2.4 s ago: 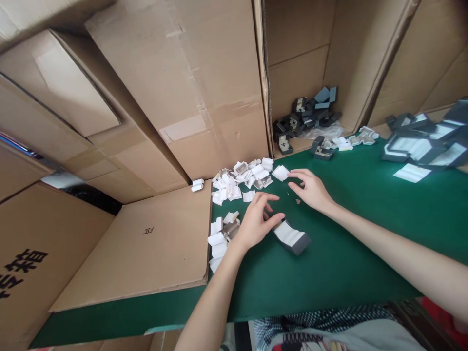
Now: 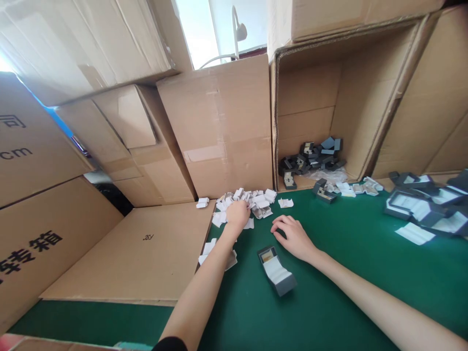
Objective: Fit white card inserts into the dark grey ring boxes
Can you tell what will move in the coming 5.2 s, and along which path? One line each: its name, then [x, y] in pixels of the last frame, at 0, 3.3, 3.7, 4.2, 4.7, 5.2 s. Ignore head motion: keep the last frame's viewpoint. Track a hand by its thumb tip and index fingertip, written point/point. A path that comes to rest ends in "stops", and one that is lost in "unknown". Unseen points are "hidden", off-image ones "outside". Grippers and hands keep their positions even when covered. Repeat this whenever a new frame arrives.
dark grey ring box: [276, 271] [276, 271] [276, 271] [283, 272] [281, 274] [277, 253]
left hand: [247, 210]/[247, 212] [273, 179]/[279, 179] [267, 226]/[271, 229] [281, 241]/[282, 247] [280, 265]/[295, 251] [275, 239]/[275, 222]
right hand: [277, 231]/[274, 235] [252, 202]/[251, 197] [285, 224]/[289, 223] [282, 230]/[289, 229] [286, 229]/[286, 226] [286, 233]/[285, 229]

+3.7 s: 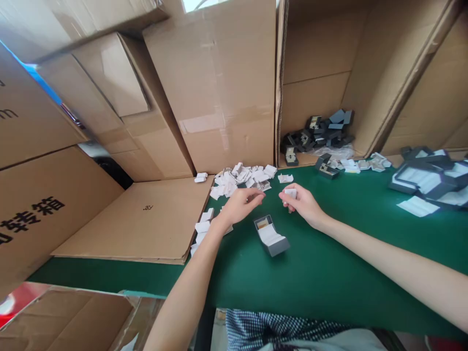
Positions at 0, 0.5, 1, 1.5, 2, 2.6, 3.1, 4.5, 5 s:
dark grey ring box: [271, 236] [275, 237] [272, 238] [270, 220] [270, 219] [273, 220] [280, 218] [283, 220] [282, 222]
white card insert: [290, 194] [287, 200] [283, 198] [285, 200] [286, 192] [277, 209] stops
left hand: [262, 196]/[266, 200] [275, 210]/[276, 217] [272, 232]/[288, 220] [269, 209]/[271, 194] [274, 213]/[274, 202] [269, 215]/[271, 207] [271, 215]/[276, 206] [275, 208]/[274, 211] [276, 211]/[275, 210]
right hand: [280, 195]/[285, 195] [277, 201]/[284, 202] [281, 201]/[281, 199] [281, 204]/[280, 200] [290, 195]/[289, 188] [282, 211]/[278, 206] stops

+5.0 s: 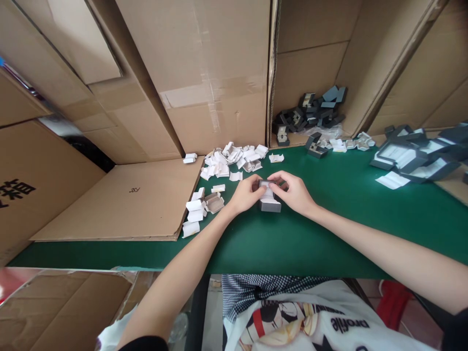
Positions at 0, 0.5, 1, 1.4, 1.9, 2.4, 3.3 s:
dark grey ring box: [270, 198] [268, 196] [269, 191] stops
left hand: [265, 188]/[264, 187] [267, 190]/[265, 185] [267, 188]/[267, 178] [264, 187]/[265, 179] [265, 187]/[265, 181] stops
right hand: [271, 185]/[269, 182] [270, 192]/[267, 181] [274, 185]/[273, 173] [275, 184]/[273, 173] [272, 186]/[271, 181] stops

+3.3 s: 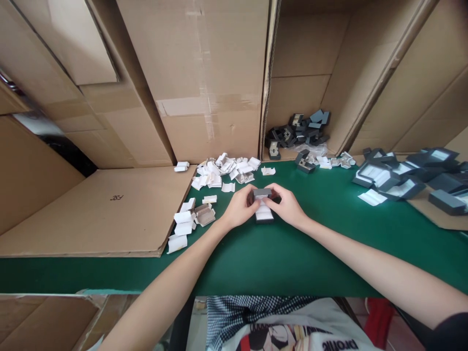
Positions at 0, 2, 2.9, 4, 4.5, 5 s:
white card insert: [209, 199] [209, 199] [209, 199] [209, 199] [209, 199] [227, 196]
left hand: [258, 202]/[259, 198] [258, 200]/[262, 195] [254, 204]/[260, 197] [255, 202]/[256, 197] [256, 195]/[250, 190] [255, 202]/[257, 198]
right hand: [265, 199]/[263, 196] [426, 148]/[418, 144] [263, 197]/[260, 196] [212, 200]/[211, 201] [223, 207]/[217, 211] [231, 197]/[225, 196]

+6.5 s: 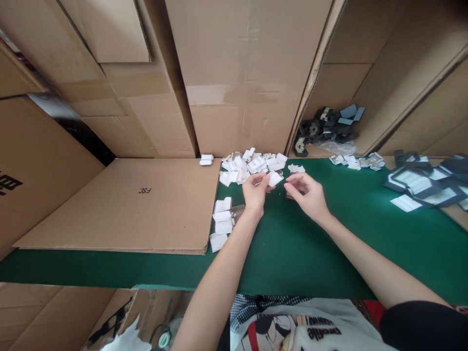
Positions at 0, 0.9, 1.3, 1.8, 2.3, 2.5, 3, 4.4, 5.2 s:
dark grey ring box: [290, 192] [296, 186] [298, 184] [285, 180] [284, 181] [284, 182] [285, 182] [280, 187] [279, 193]
white card insert: [275, 178] [284, 178] [306, 163] [287, 183] [281, 185] [283, 183] [281, 184] [277, 188] [272, 192]
left hand: [270, 175]/[267, 176] [290, 194]/[287, 182] [294, 206]/[299, 201] [282, 196]/[286, 197] [286, 195]/[276, 168] [285, 195]/[276, 169] [286, 195]/[278, 170] [277, 197]/[277, 179] [271, 198]/[270, 184]
right hand: [287, 186]/[287, 183] [289, 183]/[286, 181] [311, 170]/[308, 169] [294, 187]/[292, 187] [288, 187]/[285, 189] [291, 187]/[288, 188] [288, 188]/[286, 189] [281, 191]/[278, 188] [278, 196]/[273, 192]

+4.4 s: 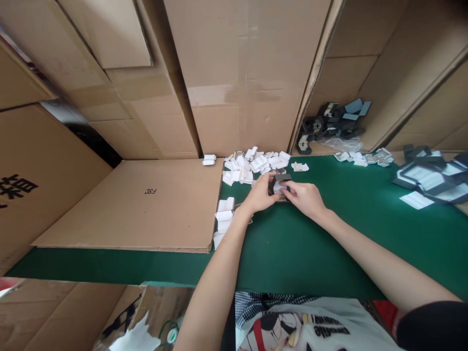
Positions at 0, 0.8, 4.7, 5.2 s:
dark grey ring box: [282, 185] [278, 190] [272, 185] [274, 186]
white card insert: [279, 186] [275, 191] [269, 187] [272, 188]
right hand: [284, 189]/[281, 186] [281, 195]/[276, 191] [277, 191]/[277, 196] [277, 191]/[276, 197]

